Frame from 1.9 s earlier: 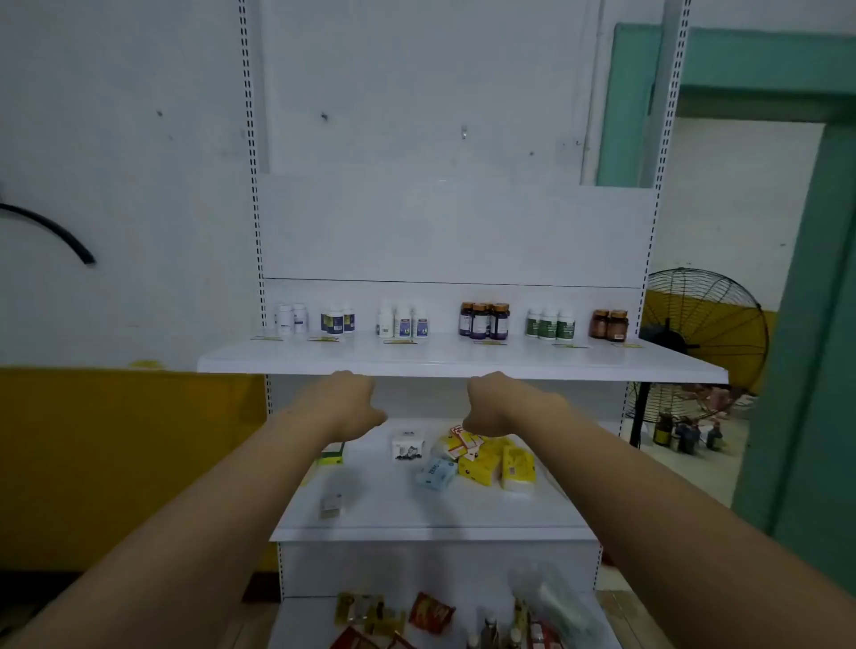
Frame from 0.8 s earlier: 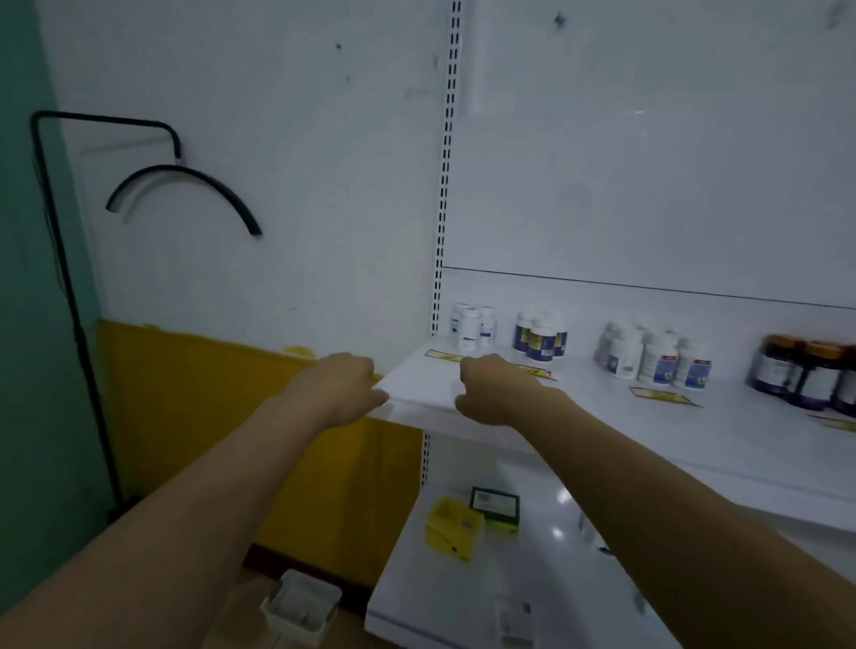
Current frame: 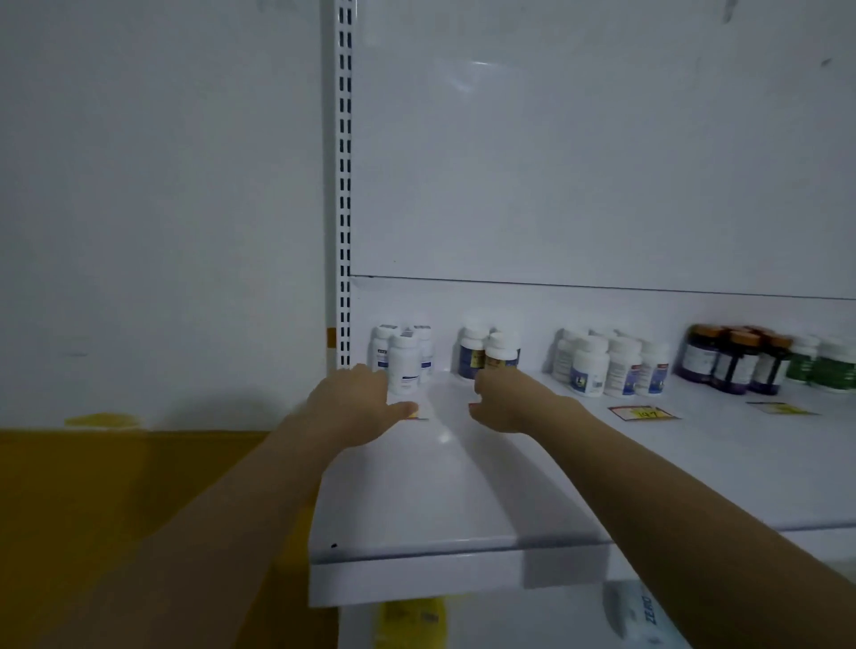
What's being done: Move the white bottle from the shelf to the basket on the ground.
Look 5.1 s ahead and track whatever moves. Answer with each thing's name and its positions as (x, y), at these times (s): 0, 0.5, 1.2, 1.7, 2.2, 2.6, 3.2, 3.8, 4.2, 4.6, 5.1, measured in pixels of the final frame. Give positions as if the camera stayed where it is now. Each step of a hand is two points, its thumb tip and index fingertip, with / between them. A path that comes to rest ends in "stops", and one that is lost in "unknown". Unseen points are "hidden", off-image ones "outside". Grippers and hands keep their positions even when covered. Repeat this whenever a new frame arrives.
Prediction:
white bottle with mostly white label: (404, 363) (407, 362) (423, 341) (424, 322) (439, 324) (421, 315) (434, 318) (436, 326) (412, 342) (167, 380) outside
left hand: (417, 400)/(389, 383) (425, 424)/(374, 384) (436, 395)/(390, 349) (446, 366)/(438, 345) (455, 374)/(442, 339) (445, 362)/(419, 318) (449, 368)/(428, 326) (428, 389)/(405, 354) (373, 391)/(337, 383) (164, 441)/(123, 433) outside
right hand: (474, 403)/(481, 402) (396, 324)/(412, 313) (401, 300)/(422, 298) (402, 261)/(413, 280) (404, 263)/(439, 277) (404, 316)/(410, 260) (420, 292)/(427, 271) (421, 296)/(438, 291) (393, 313)/(408, 305) (136, 349)/(165, 326) outside

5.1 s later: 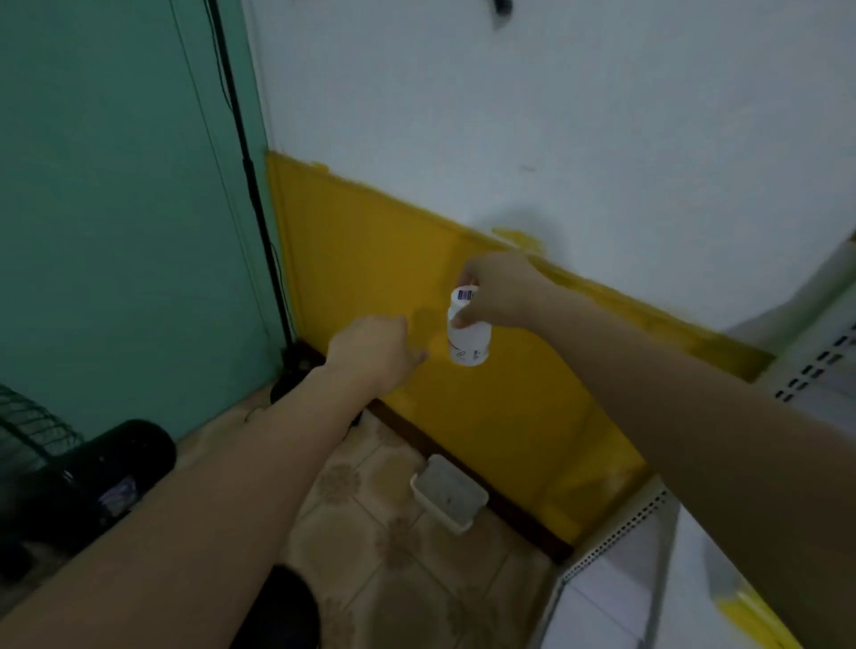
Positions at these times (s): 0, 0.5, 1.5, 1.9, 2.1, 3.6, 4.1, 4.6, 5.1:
white bottle with mostly white label: (469, 328) (455, 388) (459, 517) (457, 517) (457, 517) hidden hidden hidden hidden
left hand: (427, 344)/(395, 344) (434, 409)/(418, 406) (438, 536)/(429, 529) (437, 520)/(428, 512) (437, 475)/(427, 467) outside outside outside outside
right hand: (445, 318)/(458, 285) (458, 390)/(461, 378) (460, 520)/(463, 510) (454, 501)/(459, 495) (454, 459)/(459, 453) outside outside outside outside

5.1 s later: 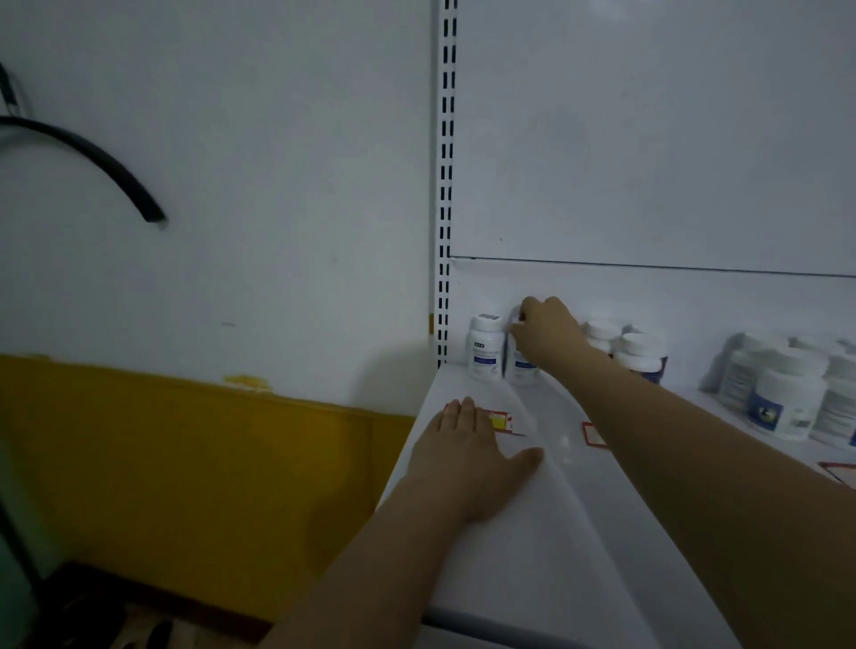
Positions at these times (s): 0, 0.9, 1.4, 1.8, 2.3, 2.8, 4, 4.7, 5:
white bottle with blue stripe: (522, 353) (584, 315) (627, 305) (628, 296) (663, 299) (673, 309) (728, 280) (709, 339) (693, 298)
left hand: (534, 444)/(479, 393) (584, 399)/(542, 346) (628, 366)/(601, 328) (656, 352)/(613, 306) (685, 374)/(639, 313) (688, 372)/(631, 317) (625, 315)/(628, 238) (671, 300)/(653, 358) (649, 351)/(622, 328)
right hand: (517, 323)/(523, 311) (575, 247)/(580, 242) (610, 225)/(631, 241) (631, 219)/(617, 219) (652, 230)/(612, 226) (648, 236)/(613, 224) (627, 313)/(654, 215) (631, 264)/(631, 295) (626, 244)/(617, 244)

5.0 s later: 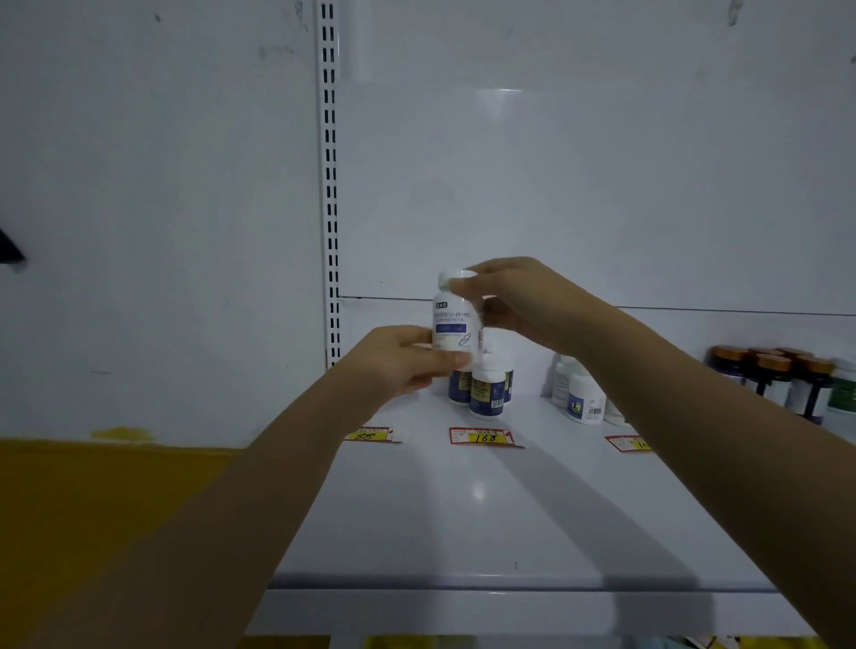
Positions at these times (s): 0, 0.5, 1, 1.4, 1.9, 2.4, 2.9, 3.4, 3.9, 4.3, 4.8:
white bottle with blue stripe: (457, 318) (425, 347) (385, 356) (380, 371) stops
white bottle with blue stripe: (366, 360) (366, 360) (366, 360) (366, 360) (358, 371) (349, 352) (385, 319) (437, 335) (434, 337) (449, 336) (450, 340)
left hand: (467, 359)/(457, 346) (447, 386)/(430, 352) (416, 448)/(364, 398) (414, 452)/(365, 409) (418, 453)/(364, 408) (412, 449)/(356, 401) (425, 379)/(403, 353) (456, 379)/(447, 357) (467, 383)/(458, 352) (468, 379)/(460, 350) (482, 384)/(456, 349)
right hand: (449, 287)/(449, 287) (425, 317)/(432, 309) (400, 339)/(412, 333) (396, 358)/(407, 345) (359, 344)/(373, 335) (354, 326)/(364, 321) (379, 279)/(394, 269) (422, 282)/(442, 293) (440, 285)/(420, 276) (439, 292)/(436, 281) (442, 290)/(429, 279)

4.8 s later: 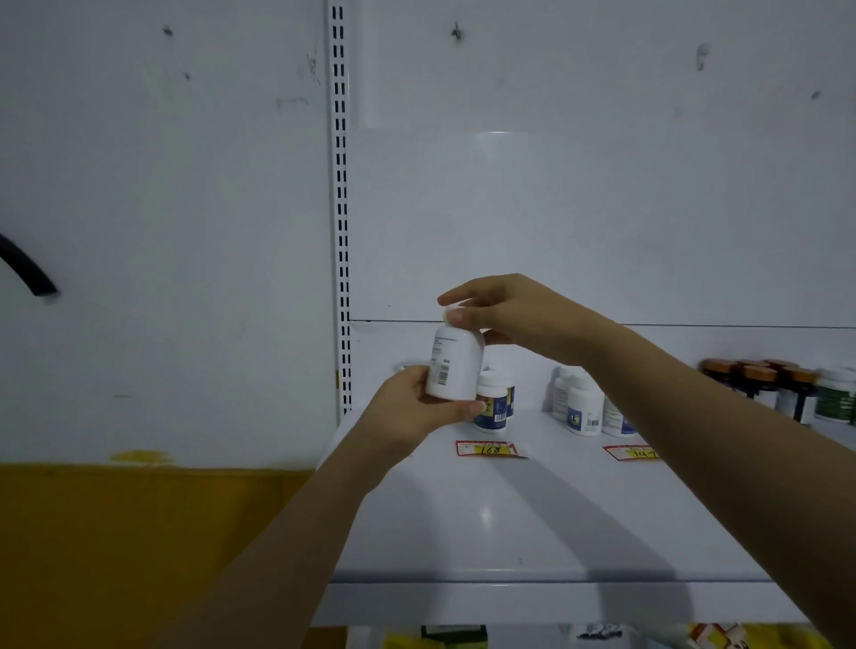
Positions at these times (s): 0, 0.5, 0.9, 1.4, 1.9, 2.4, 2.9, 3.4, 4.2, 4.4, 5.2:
white bottle with blue stripe: (456, 356) (458, 352) (453, 357) (443, 351) (459, 338) (458, 367) (422, 389) (378, 376) (379, 391) stops
left hand: (485, 396)/(460, 365) (473, 393)/(450, 360) (471, 396)/(443, 367) (458, 397)/(442, 348) (474, 382)/(464, 347) (460, 367)/(455, 382) (433, 421)/(415, 389) (416, 463)/(362, 428) (413, 464)/(360, 426) (409, 463)/(358, 423) (541, 467)/(474, 425)
right hand: (447, 314)/(435, 304) (455, 317)/(443, 308) (453, 320)/(438, 330) (443, 349)/(433, 312) (451, 303)/(438, 306) (452, 330)/(451, 351) (416, 362)/(418, 355) (376, 354)/(381, 351) (387, 361)/(391, 348) (419, 349)/(424, 335) (483, 376)/(492, 362)

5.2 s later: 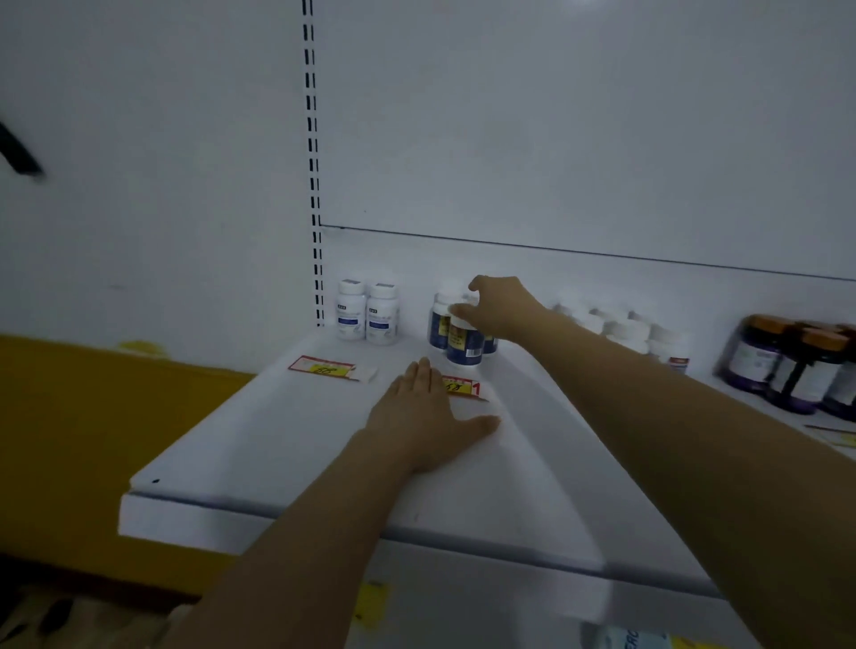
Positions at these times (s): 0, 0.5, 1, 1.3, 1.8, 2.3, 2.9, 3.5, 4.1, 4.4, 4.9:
white bottle with navy and gold label: (465, 335) (463, 318) (487, 324) (490, 322) (502, 317) (502, 324) (571, 314) (520, 317) (41, 327) outside outside
left hand: (494, 414)/(434, 357) (490, 386)/(433, 334) (500, 377)/(484, 341) (510, 369)/(479, 324) (519, 359)/(489, 319) (522, 374)/(503, 332) (497, 380)/(467, 354) (457, 386)/(418, 359) outside outside outside
right hand: (453, 304)/(473, 289) (463, 278)/(459, 268) (487, 277)/(477, 280) (488, 268)/(498, 266) (502, 269)/(488, 249) (504, 282)/(494, 263) (543, 279)/(563, 261) (494, 278)/(510, 250) outside/(34, 273) outside outside

